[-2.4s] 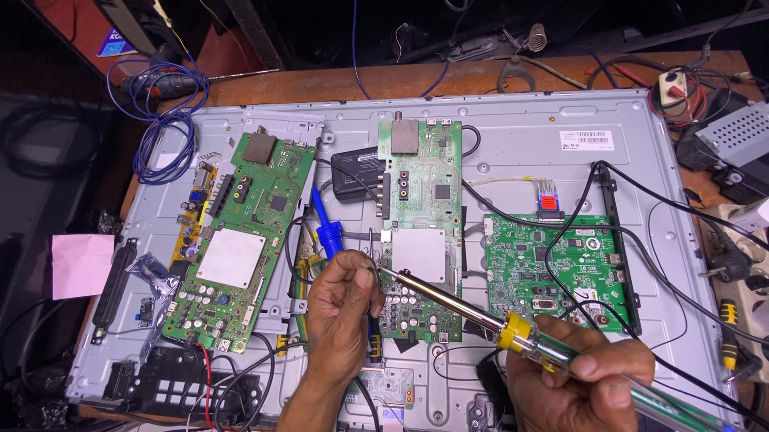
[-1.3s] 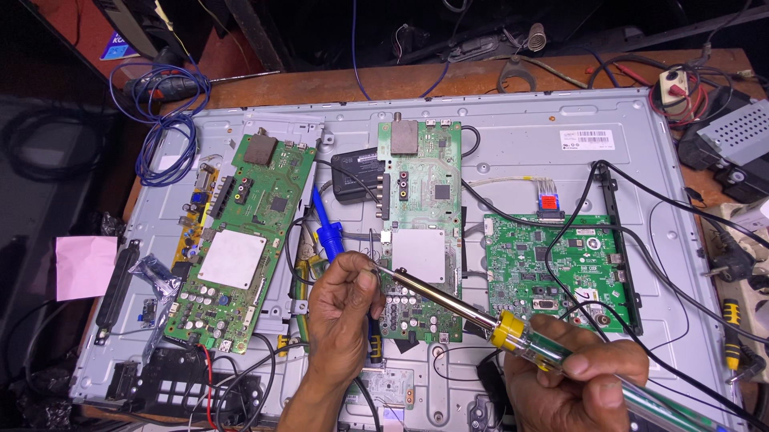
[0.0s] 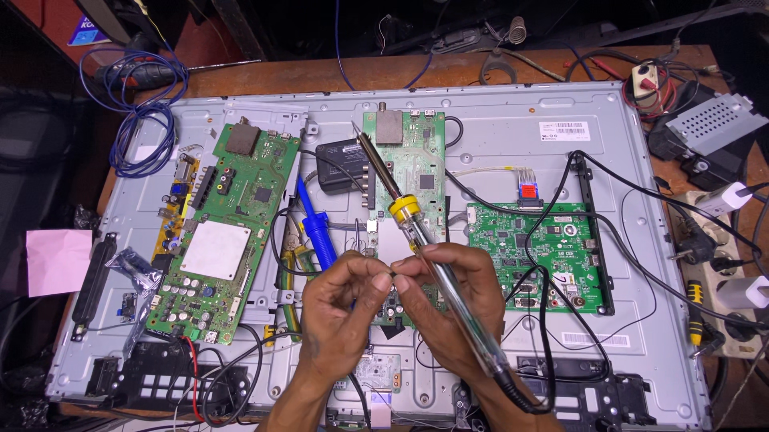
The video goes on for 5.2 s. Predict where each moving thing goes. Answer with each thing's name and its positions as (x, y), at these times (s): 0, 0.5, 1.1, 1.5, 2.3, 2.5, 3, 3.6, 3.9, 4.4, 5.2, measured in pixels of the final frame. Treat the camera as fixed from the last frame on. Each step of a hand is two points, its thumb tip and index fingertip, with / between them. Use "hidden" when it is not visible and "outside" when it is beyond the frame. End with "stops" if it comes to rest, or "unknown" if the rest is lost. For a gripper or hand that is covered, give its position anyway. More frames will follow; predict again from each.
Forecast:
soldering iron with yellow collar and clear green handle: (422, 241) (426, 244) (424, 249) (426, 249) (429, 247) (431, 249) (435, 251) (515, 219) (484, 204) (479, 200) (496, 166)
thin black wire: (392, 274) (396, 280) (389, 278) (389, 276) (393, 279) (395, 280) (395, 274) (453, 288) (477, 289) hidden hidden
left hand: (386, 279)/(391, 281) (390, 284)/(393, 281) (381, 279)/(386, 288) (381, 278)/(385, 285) (382, 281)/(387, 283) (387, 284)/(389, 284) (391, 281)/(393, 285) (442, 292)/(444, 294) (471, 289)/(472, 288) (493, 268)/(485, 266) (492, 217)/(491, 219)
right hand: (398, 283)/(430, 257) (402, 285)/(435, 252) (396, 292)/(429, 256) (398, 290)/(430, 253) (405, 288)/(434, 251) (406, 287)/(440, 255) (405, 291)/(440, 259) (484, 250)/(521, 214) (460, 257)/(481, 199) (452, 261)/(480, 203) (453, 305)/(459, 305)

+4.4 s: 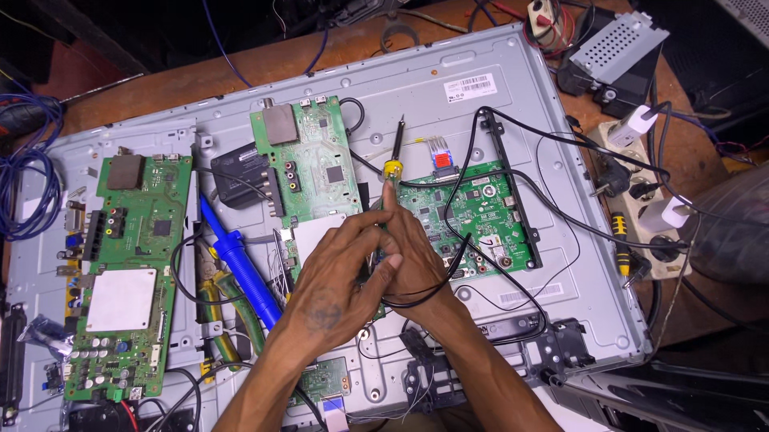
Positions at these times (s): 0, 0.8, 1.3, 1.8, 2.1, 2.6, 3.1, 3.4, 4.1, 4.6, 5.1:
soldering iron with yellow collar and clear green handle: (392, 182) (395, 145) (392, 144) (384, 148) stops
thin black wire: hidden hidden hidden (333, 270) (299, 306) (302, 317) (308, 319) (316, 320) (383, 326) (492, 345) (548, 369)
left hand: (397, 259)/(393, 257) (398, 201)/(400, 202) (397, 208)/(395, 207) (330, 271)/(336, 274) (300, 311)/(310, 308) (297, 323)/(307, 319) (306, 326)/(314, 322) (313, 327)/(323, 323) (375, 329)/(382, 331) (485, 346)/(486, 345) (528, 362)/(528, 359)
right hand: (376, 252)/(389, 187) (383, 298)/(394, 293) (375, 296)/(390, 301) (332, 295)/(331, 268) (302, 325)/(296, 310) (304, 329)/(301, 314) (312, 330)/(304, 316) (321, 330)/(313, 317) (389, 337)/(385, 324) (503, 362)/(505, 354) (564, 393)/(567, 385)

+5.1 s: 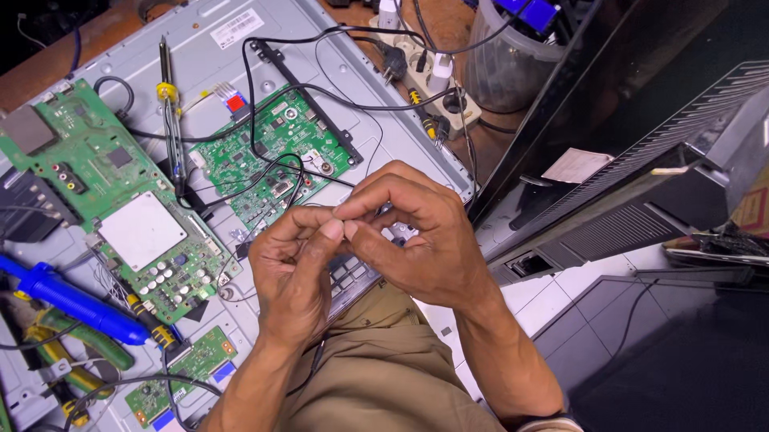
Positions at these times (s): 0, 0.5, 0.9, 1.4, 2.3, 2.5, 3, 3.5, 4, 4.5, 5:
thin black wire: (339, 217) (331, 221) (268, 234) (232, 251) (236, 250) (236, 250) (219, 252) (218, 256) (227, 247) (199, 254) (183, 263)
left hand: (334, 225)/(339, 224) (326, 225)/(328, 225) (266, 239)/(273, 238) (231, 255)/(237, 255) (237, 254)/(240, 253) (237, 254)/(242, 253) (224, 258)/(233, 258) (224, 263)/(231, 256) (234, 254)/(240, 250) (208, 262)/(213, 262) (191, 269)/(203, 263)
right hand: (342, 224)/(339, 215) (332, 225)/(328, 215) (275, 239)/(259, 229) (223, 252)/(213, 246) (227, 253)/(222, 246) (225, 253)/(221, 246) (209, 257)/(209, 251) (213, 260)/(203, 254) (223, 251)/(216, 246) (192, 257)/(174, 250) (179, 268)/(160, 260)

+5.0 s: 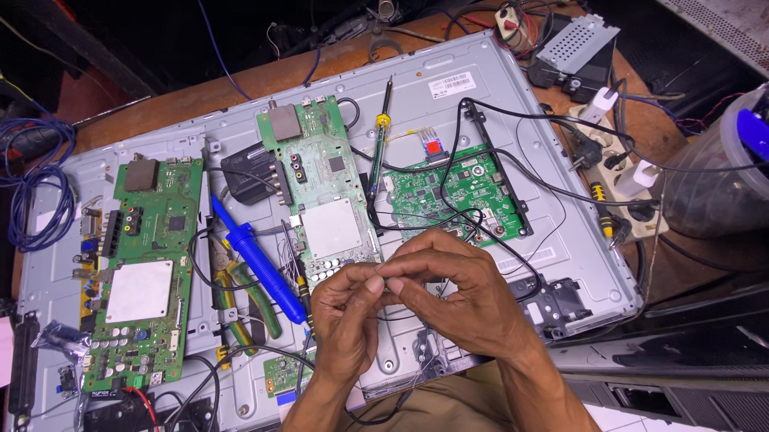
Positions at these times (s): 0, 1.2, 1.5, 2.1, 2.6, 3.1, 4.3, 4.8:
thin black wire: (383, 277) (361, 255) (353, 221) (355, 314) (343, 357) (349, 367) (356, 339) (344, 346)
left hand: (377, 281)/(385, 279) (357, 262)/(362, 264) (348, 230)/(356, 233) (349, 314)/(357, 315) (338, 354)/(351, 344) (345, 364)/(356, 355) (351, 335)/(363, 330) (341, 340)/(349, 336)
right hand: (393, 285)/(381, 272) (366, 256)/(354, 246) (362, 217)/(348, 206) (359, 326)/(346, 310) (344, 379)/(330, 358) (352, 387)/(337, 367) (358, 358)/(341, 338) (347, 363)/(330, 346)

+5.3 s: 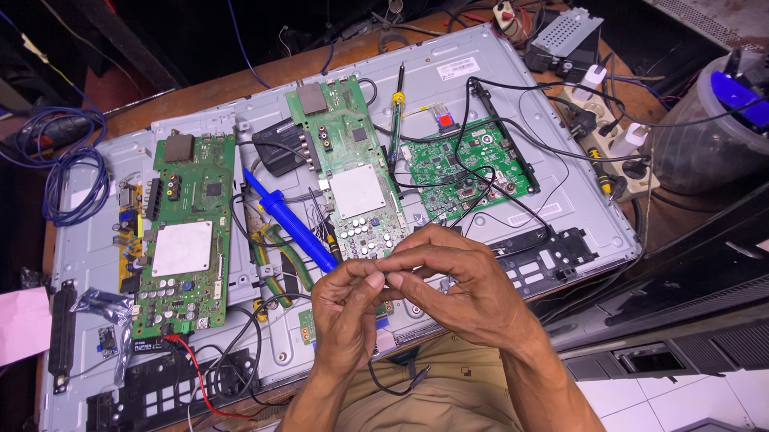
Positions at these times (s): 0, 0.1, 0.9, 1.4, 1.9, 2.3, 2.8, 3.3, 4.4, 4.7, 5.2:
thin black wire: (383, 272) (384, 273) (359, 224) (367, 244) (365, 238) (366, 230) (364, 229) (361, 225) stops
left hand: (376, 276)/(383, 277) (377, 277)/(384, 276) (356, 231)/(362, 231) (359, 250)/(366, 251) (357, 245)/(364, 243) (360, 238)/(363, 235) (359, 238)/(362, 235) (354, 234)/(363, 233) stops
right hand: (393, 279)/(377, 263) (393, 276)/(378, 263) (367, 225)/(351, 211) (376, 247)/(364, 233) (376, 241)/(364, 226) (372, 230)/(365, 219) (370, 230)/(362, 217) (370, 225)/(359, 209) stops

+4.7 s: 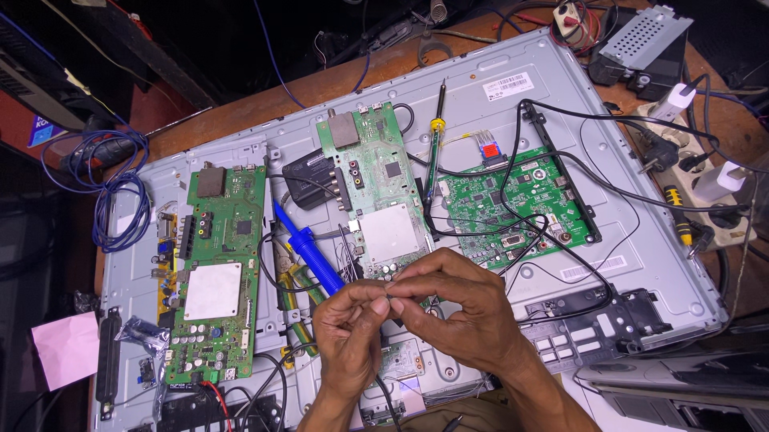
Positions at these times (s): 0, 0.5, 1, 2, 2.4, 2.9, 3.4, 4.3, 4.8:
right hand: (394, 306)/(389, 288) (395, 304)/(390, 287) (395, 302)/(392, 289) (394, 301)/(395, 293) (397, 302)/(389, 289) (392, 300)/(391, 291) (388, 302)/(387, 295) (403, 293)/(399, 292) (407, 287)/(402, 290)

